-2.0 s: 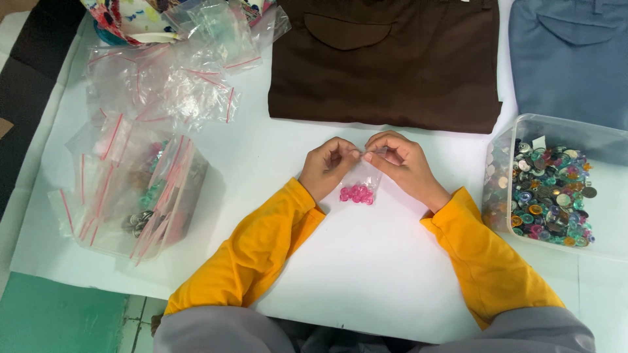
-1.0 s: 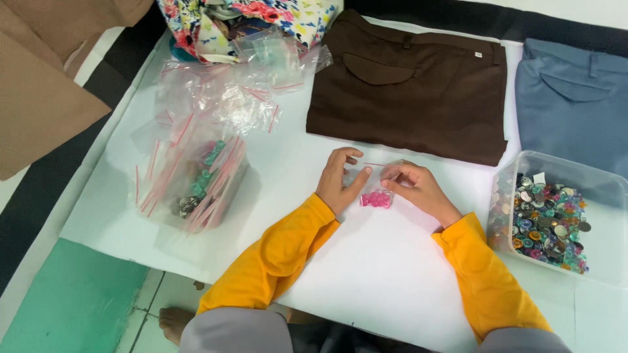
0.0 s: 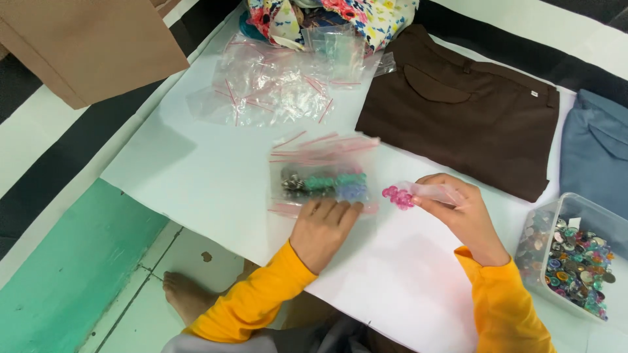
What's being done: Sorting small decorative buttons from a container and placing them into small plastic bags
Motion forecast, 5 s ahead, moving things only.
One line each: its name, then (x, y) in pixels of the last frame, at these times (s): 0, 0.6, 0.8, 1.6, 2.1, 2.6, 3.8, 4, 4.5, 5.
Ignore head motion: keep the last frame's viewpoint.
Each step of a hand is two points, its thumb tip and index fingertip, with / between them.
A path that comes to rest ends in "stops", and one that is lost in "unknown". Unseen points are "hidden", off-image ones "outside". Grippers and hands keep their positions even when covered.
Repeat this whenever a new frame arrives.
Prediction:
small zip bag of pink buttons: (414, 195) (389, 195) (367, 203) (322, 197) (303, 203) (307, 200) (302, 203) (302, 203) (277, 195) (248, 178)
clear tub of filled zip bags: (322, 179) (338, 197) (337, 199) (337, 198) (338, 199) (336, 197) (335, 205) (335, 205) (307, 182) (262, 148)
left hand: (351, 212)/(357, 207) (350, 249)/(359, 241) (332, 241)/(332, 222) (296, 235)/(304, 214) (294, 225)/(299, 216) (294, 213)/(301, 212) (301, 243)/(272, 183) (244, 209)/(271, 173) (251, 225)/(250, 187) (249, 198)/(213, 178)
right hand: (414, 202)/(416, 195) (390, 195)/(398, 194) (369, 202)/(374, 200) (329, 195)/(332, 196) (322, 210)/(311, 199) (320, 205)/(309, 201) (397, 219)/(389, 209) (439, 196)/(422, 188) (394, 191)/(356, 167) (331, 123)/(295, 120)

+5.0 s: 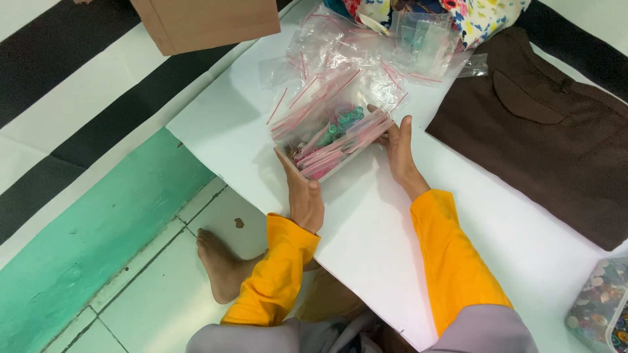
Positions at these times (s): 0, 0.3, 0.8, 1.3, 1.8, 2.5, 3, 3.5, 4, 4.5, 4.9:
left hand: (312, 178)/(277, 149) (324, 175)/(280, 150) (378, 244)/(345, 199) (424, 233)/(417, 195) (596, 326)/outside outside outside (611, 325)/(627, 318) (588, 332)/(610, 309) (627, 306)/outside (616, 343)/outside
right hand: (411, 118)/(368, 107) (414, 121)/(375, 105) (375, 192)/(382, 165) (439, 231)/(447, 208) outside outside outside outside (618, 349)/outside outside outside

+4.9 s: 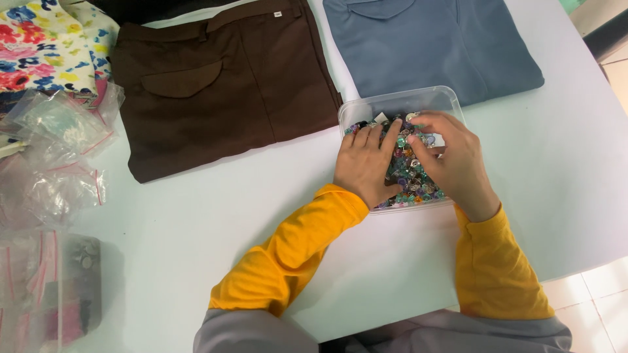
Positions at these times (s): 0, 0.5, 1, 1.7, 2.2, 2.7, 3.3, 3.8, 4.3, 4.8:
dark round metal button: hidden hidden hidden hidden hidden hidden (395, 142) (380, 134) (276, 169) hidden
dark round metal button: hidden hidden hidden hidden hidden hidden (409, 143) (417, 130) (396, 143) (279, 223)
left hand: (399, 186)/(398, 120) (371, 155)/(376, 154) (380, 149)/(385, 130) (377, 163)/(381, 161) (378, 158)/(384, 152) (376, 158)/(382, 156) (397, 150)/(399, 133) (379, 134)/(389, 121) (281, 172)/(279, 161) (262, 197)/(266, 191)
right hand: (410, 140)/(412, 122) (397, 176)/(392, 145) (406, 138)/(404, 125) (405, 173)/(401, 156) (406, 165)/(401, 144) (408, 166)/(409, 154) (407, 150)/(405, 138) (416, 131)/(419, 112) (397, 150)/(401, 145) (278, 225)/(277, 221)

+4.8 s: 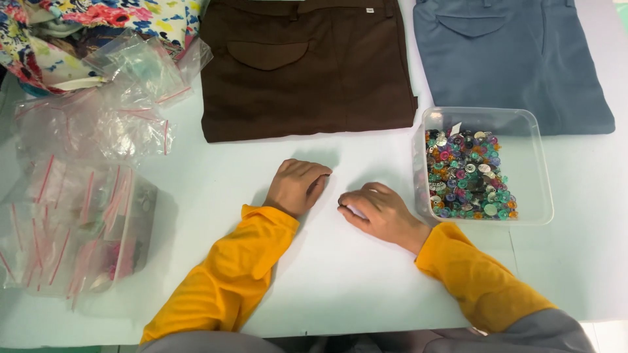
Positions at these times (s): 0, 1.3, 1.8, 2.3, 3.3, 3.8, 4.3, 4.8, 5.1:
dark round metal button: (341, 205) (351, 174) (352, 173) (354, 172) stops
left hand: (322, 178)/(327, 173) (326, 180)/(325, 173) (327, 180)/(325, 170) (329, 180)/(326, 167) (445, 152)/(445, 154) (445, 162)/(446, 164) (455, 140)/(465, 127) (451, 157)/(469, 141) (436, 170)/(439, 169)
right hand: (343, 206)/(344, 202) (350, 175)/(349, 172) (351, 174)/(351, 172) (350, 176)/(351, 169) (456, 193)/(465, 154) (470, 168)/(469, 148) (508, 152)/(501, 132) (494, 162)/(496, 137) (486, 167)/(481, 149)

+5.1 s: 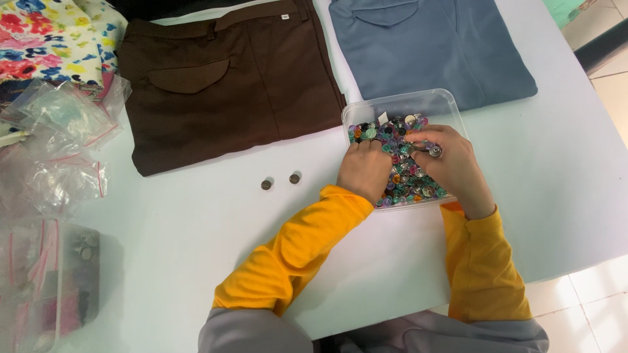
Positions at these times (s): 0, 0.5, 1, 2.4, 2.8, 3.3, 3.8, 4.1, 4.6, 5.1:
left hand: (376, 164)/(379, 163) (378, 167)/(382, 164) (397, 150)/(394, 148) (216, 208)/(215, 201) (218, 200)/(220, 196) (216, 197)/(218, 189) (223, 206)/(217, 189) (224, 206)/(220, 195) (218, 205)/(209, 183) (352, 205)/(357, 181)
right hand: (413, 155)/(406, 138) (416, 155)/(400, 128) (414, 149)/(408, 138) (241, 200)/(238, 200) (232, 199)/(233, 200) (239, 191)/(235, 192) (240, 205)/(231, 191) (241, 204)/(234, 187) (247, 192)/(238, 168) (399, 172)/(397, 138)

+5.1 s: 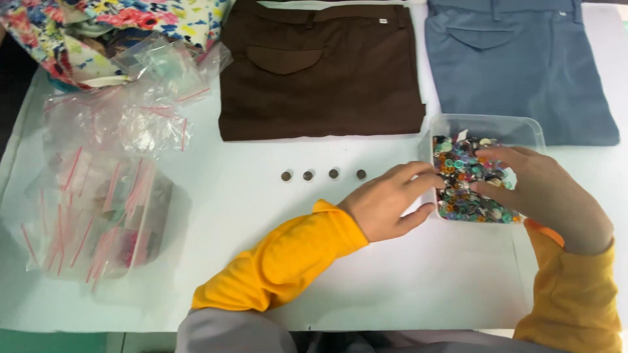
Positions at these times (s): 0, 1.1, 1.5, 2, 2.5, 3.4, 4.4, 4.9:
dark round metal button: hidden hidden hidden hidden hidden hidden (490, 164) (396, 202)
dark round metal button: hidden hidden hidden hidden hidden hidden (502, 160) (475, 196)
left hand: (433, 206)/(443, 184) (477, 147)/(473, 136) (469, 159)/(479, 147) (445, 170)/(452, 161) (446, 169)/(452, 169) (457, 190)/(458, 185) (484, 169)/(492, 159) (396, 204)/(398, 200)
right hand: (474, 187)/(476, 155) (498, 168)/(499, 150) (507, 166)/(506, 150) (491, 177)/(490, 156) (479, 187)/(475, 176) (492, 178)/(493, 173) (497, 167)/(502, 153) (475, 202)/(480, 200)

